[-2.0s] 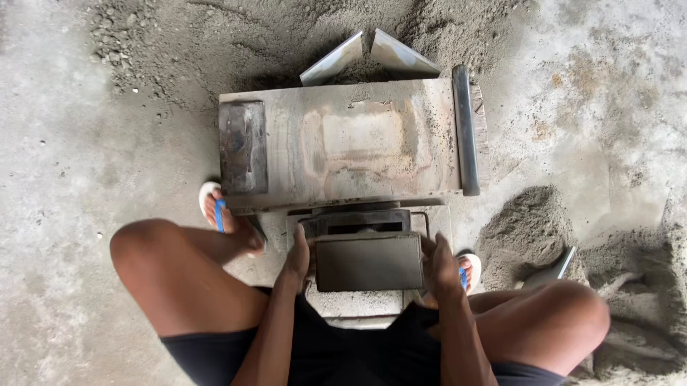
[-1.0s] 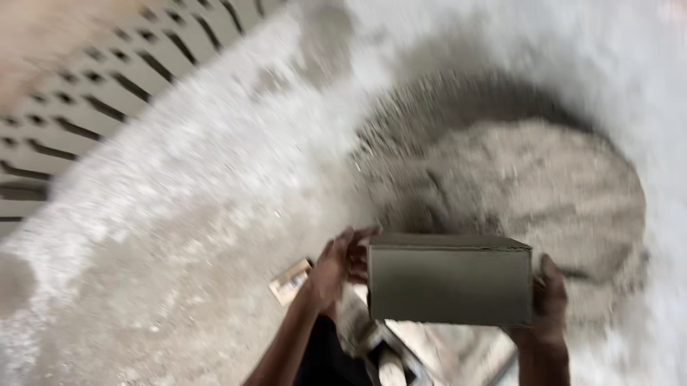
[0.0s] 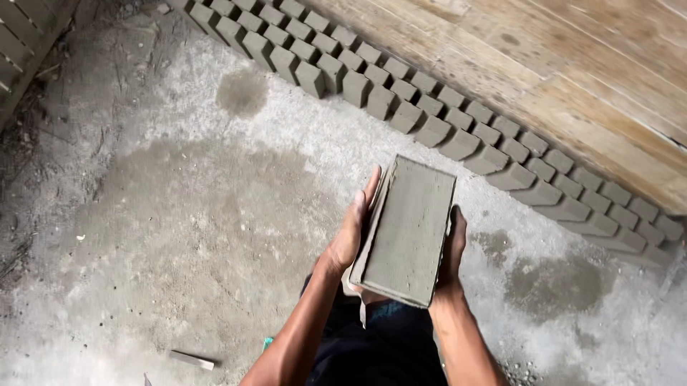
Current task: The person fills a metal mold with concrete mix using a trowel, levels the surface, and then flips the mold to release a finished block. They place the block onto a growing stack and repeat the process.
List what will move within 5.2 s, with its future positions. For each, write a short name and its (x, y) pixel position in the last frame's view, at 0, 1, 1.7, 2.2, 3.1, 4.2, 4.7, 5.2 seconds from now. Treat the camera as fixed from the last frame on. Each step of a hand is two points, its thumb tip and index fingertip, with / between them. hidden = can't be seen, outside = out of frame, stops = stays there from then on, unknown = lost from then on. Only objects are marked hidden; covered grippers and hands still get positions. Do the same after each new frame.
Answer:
gray concrete block: (406, 231) (331, 70) (340, 104) (341, 109) outside hidden hidden hidden
black riveted base plate: hidden hidden (332, 119) (335, 124) (323, 33) outside outside outside
left hand: (366, 197)/(381, 170) (316, 66)/(322, 66) (329, 84)/(335, 92) (325, 99)/(328, 98) outside/(312, 15) outside outside outside
right hand: (454, 198)/(418, 190) (346, 81)/(339, 82) (360, 112)/(357, 135) (358, 118)/(356, 128) (341, 14)/(362, 30) outside outside outside

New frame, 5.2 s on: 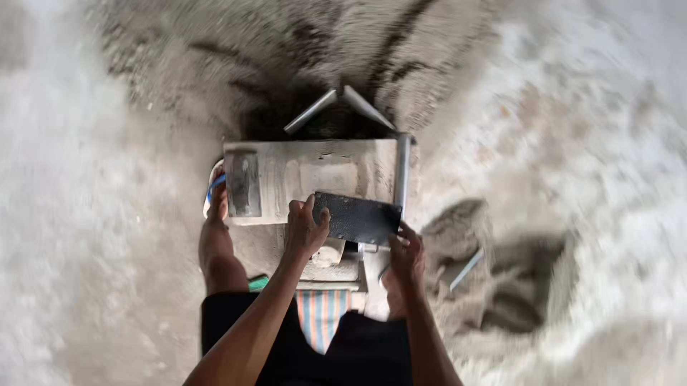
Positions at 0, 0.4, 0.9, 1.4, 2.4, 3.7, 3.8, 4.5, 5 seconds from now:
black riveted base plate: (357, 219) (341, 177) (338, 183) stops
metal mold with handles: (331, 255) (331, 255) (331, 255) (331, 255) (331, 255) (331, 255) (331, 255) (336, 233) (338, 179)
stool with striped seat: (322, 314) (322, 314) (311, 312) (320, 310) (325, 297) (325, 297) (325, 297) hidden hidden
left hand: (328, 213)/(313, 201) (317, 186)/(306, 173) (265, 274)/(260, 289) (246, 238)/(256, 244) (318, 239)/(319, 237) (294, 236)/(286, 235) (291, 228)/(283, 230) (268, 219)/(276, 227) (265, 169)/(267, 167)
right hand: (394, 239)/(402, 230) (371, 196)/(378, 186) (352, 312)/(358, 304) (354, 303)/(370, 292) (349, 240)/(348, 226) (367, 237)/(375, 237) (375, 234)/(386, 228) (401, 223)/(391, 231) (399, 170)/(393, 173)

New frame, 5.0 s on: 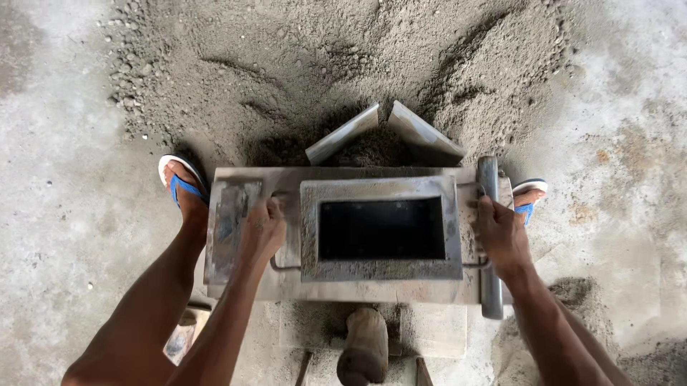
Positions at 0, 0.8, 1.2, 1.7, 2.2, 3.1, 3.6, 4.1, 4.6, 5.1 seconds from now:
metal scraper plate: (343, 134) (302, 136) (324, 128) (330, 73) (332, 107) (369, 202) (321, 98) (319, 106) (280, 95) (311, 175)
metal scraper plate: (425, 133) (409, 131) (392, 132) (416, 92) (464, 102) (400, 265) (361, 142) (392, 141) (345, 151) (357, 194)
left hand: (271, 202)/(274, 204) (293, 144)/(289, 140) (323, 144)/(322, 143) (329, 104)/(329, 102) (333, 142)/(331, 131) (337, 212)/(351, 204) (311, 115)/(310, 106) (312, 116)/(310, 108) (275, 111)/(270, 103) (318, 223)/(295, 200)
right hand: (483, 210)/(470, 217) (428, 136)/(429, 135) (396, 133)/(393, 151) (414, 106)/(415, 120) (459, 119)/(449, 152) (443, 264)/(434, 269) (376, 138)/(370, 135) (394, 126)/(395, 131) (358, 144)/(355, 146) (404, 205)/(376, 207)

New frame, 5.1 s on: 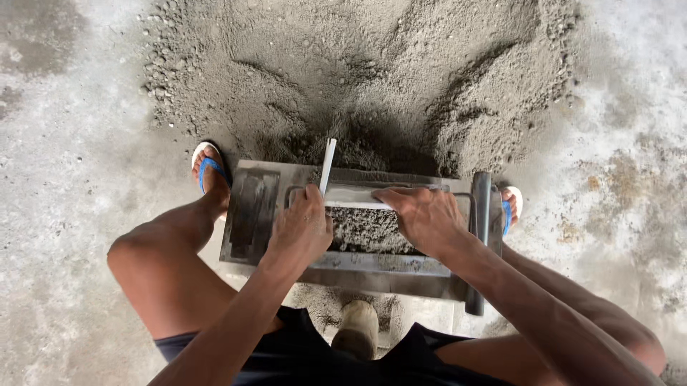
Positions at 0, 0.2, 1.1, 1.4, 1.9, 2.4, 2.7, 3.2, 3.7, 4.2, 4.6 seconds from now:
metal scraper plate: (325, 177) (330, 193) (352, 168) (334, 197) (391, 209) (272, 217) (310, 128) (377, 135) stops
metal scraper plate: (365, 197) (375, 209) (431, 218) (417, 200) (395, 274) (482, 261) (472, 144) (431, 136) stops
left hand: (328, 219)/(310, 197) (330, 240)/(318, 220) (334, 203)/(343, 180) (342, 235)/(327, 208) (359, 213)/(378, 200) (274, 238)/(268, 235) (301, 130)/(294, 118) (356, 129)/(349, 125) (297, 199)/(295, 205) (164, 241)/(155, 241) (219, 315)/(192, 302)
right hand: (406, 210)/(381, 210) (419, 222)/(399, 218) (458, 240)/(437, 221) (448, 237)/(423, 213) (426, 265)/(417, 264) (491, 276)/(493, 296) (475, 156)/(478, 166) (442, 142)/(451, 132) (472, 221)/(468, 220) (221, 187)/(223, 188) (151, 305)/(164, 302)

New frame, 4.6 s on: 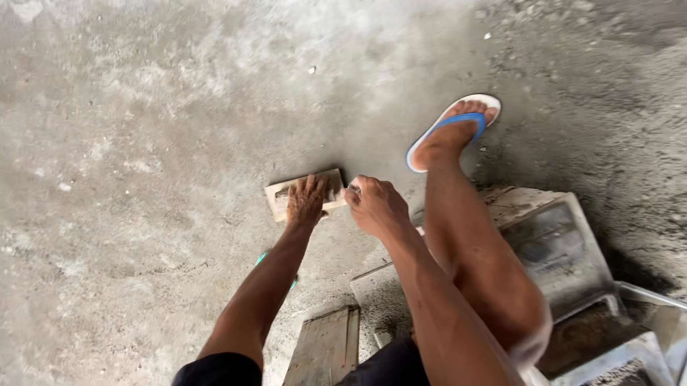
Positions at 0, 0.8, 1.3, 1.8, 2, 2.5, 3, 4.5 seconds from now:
wooden tamper with handle: (306, 194) outside outside outside outside outside outside outside
left hand: (325, 221)/(323, 186) outside outside outside outside outside outside outside
right hand: (354, 195)/(355, 198) outside outside outside outside outside outside outside

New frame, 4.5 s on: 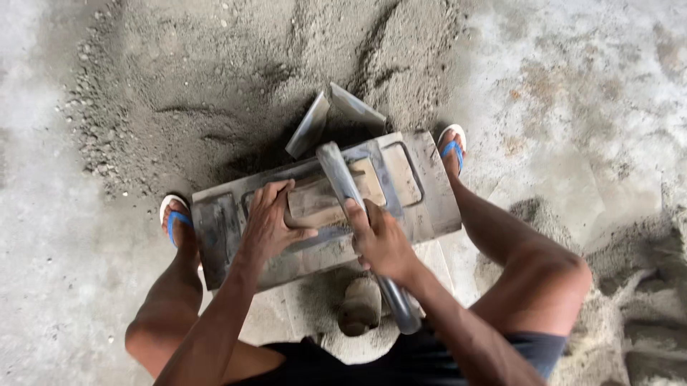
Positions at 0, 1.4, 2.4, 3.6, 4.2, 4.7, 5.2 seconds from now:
bluish metal scoop plate: hidden hidden hidden (587, 291) (520, 337) (508, 327) outside
steel pipe: (368, 238) (401, 180) stops
wooden tamper with handle: (331, 198) (262, 195) (68, 381) hidden hidden hidden hidden
left hand: (318, 233)/(292, 184) (294, 210)/(271, 177) (161, 240)/(143, 223) (596, 181)/(597, 142) (616, 296)/(590, 284) (635, 294)/(608, 279) (678, 201)/(644, 182)
right hand: (351, 209)/(349, 219) (306, 194)/(288, 174) (128, 282)/(91, 266) (616, 253)/(627, 254) (515, 341)/(512, 340) (505, 322)/(501, 330) (665, 281)/(681, 298)

